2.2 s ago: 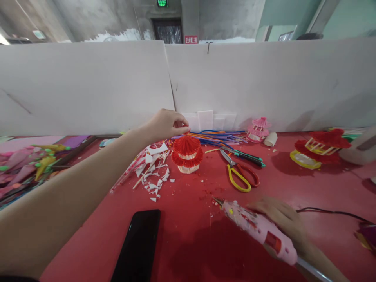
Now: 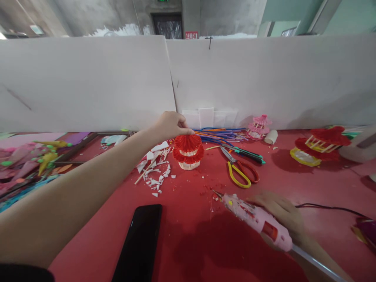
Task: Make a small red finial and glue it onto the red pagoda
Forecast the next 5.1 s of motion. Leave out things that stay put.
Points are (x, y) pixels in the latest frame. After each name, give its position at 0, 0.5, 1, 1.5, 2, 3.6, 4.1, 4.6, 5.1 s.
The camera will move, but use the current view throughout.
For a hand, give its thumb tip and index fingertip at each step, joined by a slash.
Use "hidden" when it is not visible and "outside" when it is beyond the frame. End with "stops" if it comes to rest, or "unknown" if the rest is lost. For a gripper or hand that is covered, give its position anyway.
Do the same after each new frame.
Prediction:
small red pipe-cleaner finial ball: hidden hidden hidden hidden hidden (187, 133) (187, 133) (195, 138) (197, 138)
pink hot glue gun: (256, 218) (255, 217) (257, 217) (256, 216) (255, 216) (274, 189) (278, 216) stops
red pagoda with white base: (189, 151) (189, 151) (189, 151) (189, 151) (189, 151) (189, 151) (194, 156) (196, 159) (197, 159)
left hand: (194, 133)/(185, 133) (192, 132)/(184, 134) (188, 131)/(190, 129) (187, 133)/(190, 131) (188, 134)/(190, 132) (195, 157)/(171, 131) (192, 158)/(182, 134) (192, 160)/(192, 142) (192, 160)/(192, 142)
right hand: (262, 211)/(253, 205) (260, 211)/(251, 205) (260, 211)/(252, 203) (261, 210)/(252, 204) (259, 211)/(251, 204) (287, 203)/(279, 187) (272, 184)/(260, 175) (197, 139)/(187, 142) (199, 141)/(191, 142)

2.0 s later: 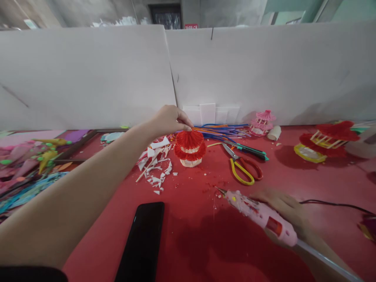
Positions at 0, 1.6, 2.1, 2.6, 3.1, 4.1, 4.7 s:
small red pipe-cleaner finial ball: hidden (188, 129) (188, 129) (197, 135) (199, 134) (195, 126) (198, 126)
pink hot glue gun: (260, 214) (279, 186) (283, 213) stops
red pagoda with white base: (190, 147) (190, 147) (196, 153) (198, 156) (199, 156) (193, 151) (195, 151)
left hand: (189, 130)/(192, 129) (196, 153)/(172, 128) (194, 155)/(183, 131) (193, 157)/(193, 138) (193, 157)/(193, 138) (197, 156)/(176, 135) (196, 153)/(181, 134)
right hand: (265, 209)/(255, 201) (292, 200)/(284, 184) (277, 181)/(265, 172) (199, 136)/(189, 138) (201, 137)/(193, 138) (194, 130)/(189, 128) (193, 130)/(193, 131)

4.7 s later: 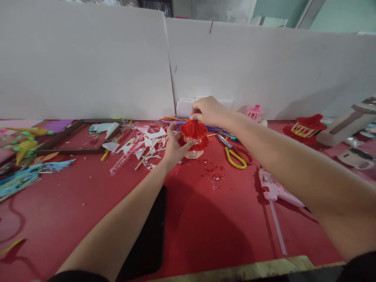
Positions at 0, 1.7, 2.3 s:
small red pipe-cleaner finial ball: (195, 116) (158, 92) (154, 79)
pink hot glue gun: (270, 186) (269, 172) (271, 162)
red pagoda with white base: (193, 139) (175, 119) (178, 108)
left hand: (194, 141)/(179, 123) (177, 117)/(152, 106) (180, 105)/(146, 104)
right hand: (192, 118)/(191, 120) (288, 181)/(274, 179) (188, 147)/(182, 152)

